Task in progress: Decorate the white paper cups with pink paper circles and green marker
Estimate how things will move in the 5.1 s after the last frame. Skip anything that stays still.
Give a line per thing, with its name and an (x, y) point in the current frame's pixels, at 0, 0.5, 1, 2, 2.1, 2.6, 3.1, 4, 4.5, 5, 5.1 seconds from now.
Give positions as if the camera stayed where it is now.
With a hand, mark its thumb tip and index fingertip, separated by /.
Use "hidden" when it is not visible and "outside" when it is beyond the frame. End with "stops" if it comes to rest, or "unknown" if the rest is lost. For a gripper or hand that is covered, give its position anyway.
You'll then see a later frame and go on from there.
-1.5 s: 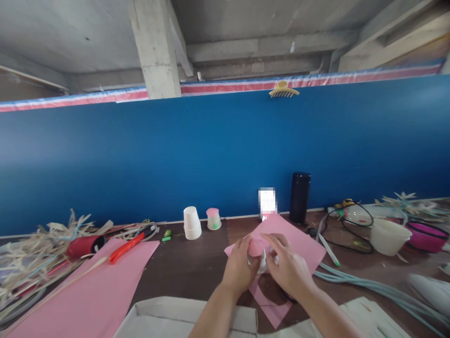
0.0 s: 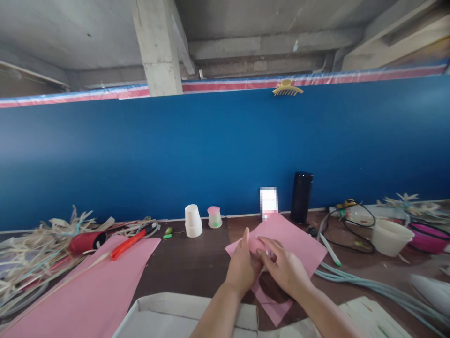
white paper cup with green markings: (261, 259) hidden hidden (214, 237) (214, 238) (215, 232) (216, 228) (239, 217) stops
pink paper circle: (255, 244) (251, 240) (244, 235) (214, 227) (214, 227) (214, 222) (214, 218) (236, 209) stops
left hand: (259, 255)/(247, 230) (254, 248)/(245, 230) (244, 242)/(237, 225) (216, 235)/(210, 222) (215, 236)/(208, 221) (216, 233)/(209, 216) (217, 228)/(210, 213) (237, 217)/(229, 205) stops
right hand: (265, 250)/(260, 239) (259, 244)/(253, 233) (248, 238)/(244, 227) (220, 231)/(219, 220) (220, 232)/(220, 219) (243, 239)/(239, 232) (231, 271)/(223, 265) (232, 273)/(224, 268) stops

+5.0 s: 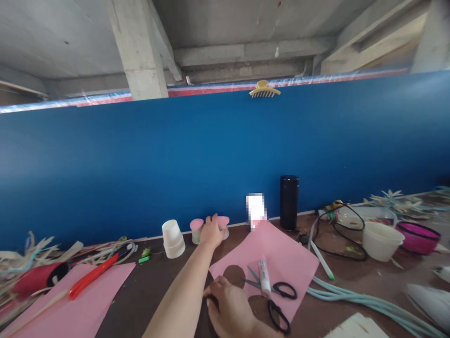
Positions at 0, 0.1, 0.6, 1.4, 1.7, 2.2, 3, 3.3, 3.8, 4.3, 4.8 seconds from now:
pink paper circle: (223, 221) (223, 220) (225, 222) (220, 219) (219, 212) (220, 220) (221, 219) (223, 219) (218, 221) stops
left hand: (223, 228)/(216, 214) (223, 228)/(216, 214) (225, 226)/(220, 216) (211, 219)/(215, 211) (210, 215)/(213, 206) (212, 221)/(215, 213) (215, 219)/(221, 209) (219, 227)/(225, 218) (200, 219)/(207, 204) (188, 258)/(192, 241) (203, 272)/(205, 264)
right hand: (214, 300)/(204, 298) (214, 300)/(204, 297) (215, 301)/(205, 297) (214, 299)/(205, 296) (214, 299)/(204, 297) (214, 299)/(204, 297) (214, 297)/(204, 297) (214, 297)/(204, 297) (215, 295)/(202, 294) (220, 285)/(208, 273) (228, 273)/(223, 259)

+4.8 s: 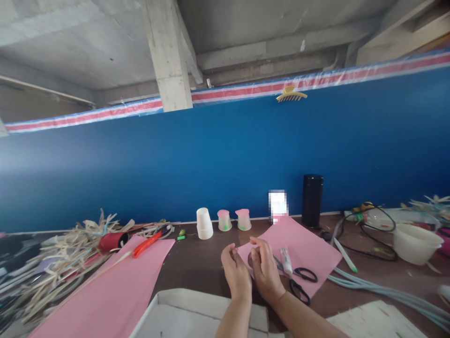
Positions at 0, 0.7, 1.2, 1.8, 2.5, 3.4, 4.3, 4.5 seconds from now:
left hand: (234, 249)/(235, 244) (242, 251)/(246, 245) (245, 251)/(249, 245) (247, 252)/(252, 247) (250, 254)/(255, 248) (254, 219)/(249, 202) (248, 222)/(249, 213) (249, 220)/(249, 212)
right hand: (256, 250)/(251, 240) (255, 232)/(249, 229) (255, 203)/(251, 211) (278, 223)/(274, 230) (292, 235)/(289, 239) (275, 250)/(272, 260) (273, 251)/(270, 262) (272, 252)/(270, 263)

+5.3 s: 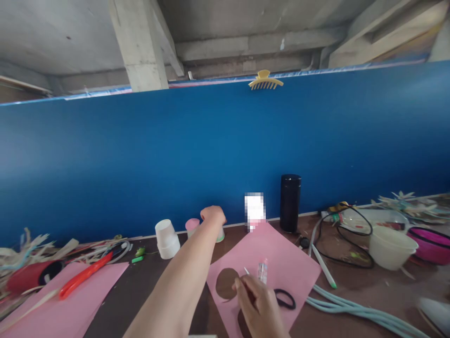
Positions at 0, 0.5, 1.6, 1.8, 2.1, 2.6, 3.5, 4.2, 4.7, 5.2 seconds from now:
pink paper circle: hidden (227, 220) (234, 228) (235, 230) (222, 206) (216, 219) stops
left hand: (227, 224)/(219, 220) (232, 221)/(219, 220) (238, 234)/(242, 233) (236, 227)/(237, 228) (217, 205)/(221, 205) (208, 217)/(211, 216) (208, 224)/(210, 222) (211, 228)/(211, 211) (218, 241)/(211, 239) (223, 234)/(212, 233)

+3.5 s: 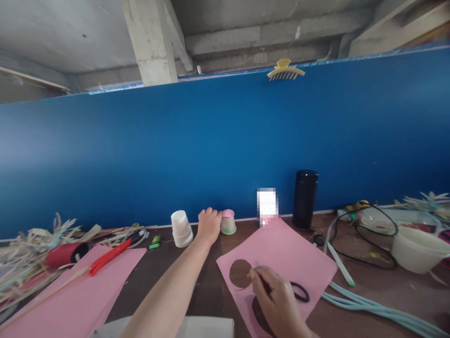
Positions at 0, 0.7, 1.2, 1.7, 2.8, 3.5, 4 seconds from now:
left hand: (220, 217)/(222, 215) (224, 220)/(223, 204) (230, 233)/(223, 232) (234, 227)/(223, 226) (237, 231)/(225, 230) (187, 222)/(165, 217) (181, 213)/(172, 210)

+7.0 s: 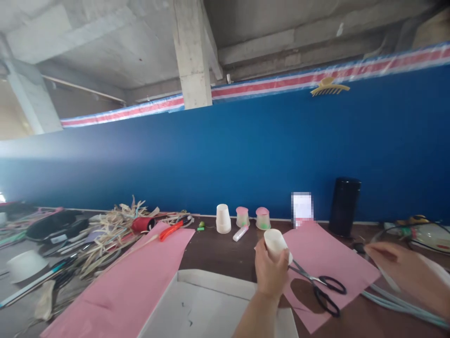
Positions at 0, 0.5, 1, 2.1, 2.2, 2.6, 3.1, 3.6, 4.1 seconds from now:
plain white paper cup: (277, 247) (283, 247) (283, 247) (288, 237) (288, 235) (287, 237) (290, 239) (288, 232) (298, 240)
white marker with green end: (376, 267) (379, 258) (381, 249) (330, 237) (327, 240) (330, 240) (320, 243) (327, 242) (341, 246)
left hand: (284, 250)/(271, 237) (289, 254)/(274, 238) (290, 252)/(275, 238) (292, 232)/(284, 230) (290, 232)/(285, 230) (287, 233)/(285, 231) (290, 234)/(289, 234) (288, 233)/(286, 229) (296, 237)/(294, 232)

